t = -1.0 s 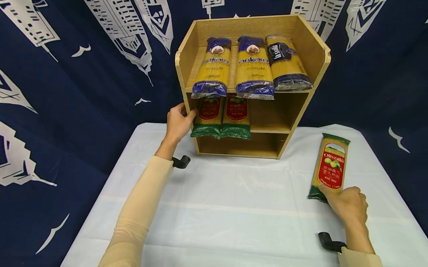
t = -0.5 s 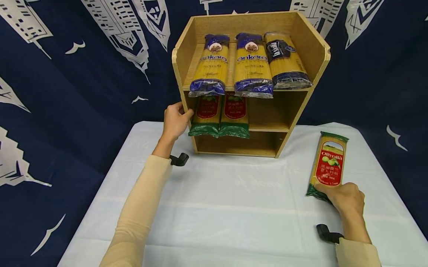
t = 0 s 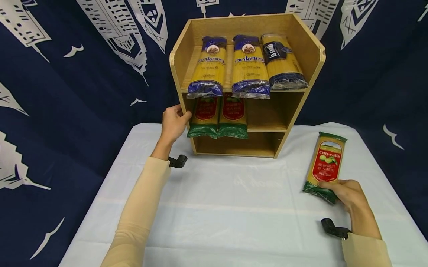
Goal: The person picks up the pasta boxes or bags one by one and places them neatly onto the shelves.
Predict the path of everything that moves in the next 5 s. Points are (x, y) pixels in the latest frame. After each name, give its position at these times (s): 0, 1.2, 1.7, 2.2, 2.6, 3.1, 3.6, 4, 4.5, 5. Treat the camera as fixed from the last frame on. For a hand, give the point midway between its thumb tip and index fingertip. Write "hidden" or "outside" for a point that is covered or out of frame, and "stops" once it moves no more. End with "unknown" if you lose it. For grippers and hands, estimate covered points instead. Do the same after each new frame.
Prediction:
green and red Olivoila spaghetti bag: (326, 167) (324, 185) (320, 190) (313, 191) (311, 199) (288, 185) (274, 166) (269, 153) (265, 139) (262, 128)
right hand: (329, 184) (327, 200) (322, 211) (318, 216) (318, 228) (295, 213) (281, 193) (276, 180) (272, 164) (268, 149)

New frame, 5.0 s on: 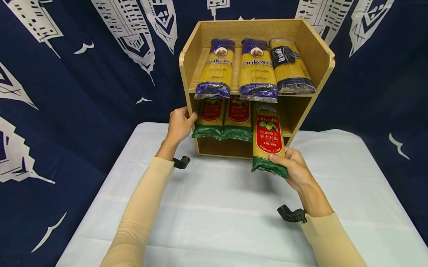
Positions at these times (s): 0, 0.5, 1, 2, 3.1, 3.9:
green and red Olivoila spaghetti bag: (267, 131) (267, 128) (268, 128) (267, 115) (267, 115) (266, 110)
right hand: (273, 152) (273, 148) (281, 158) (277, 138) (264, 158) (263, 147)

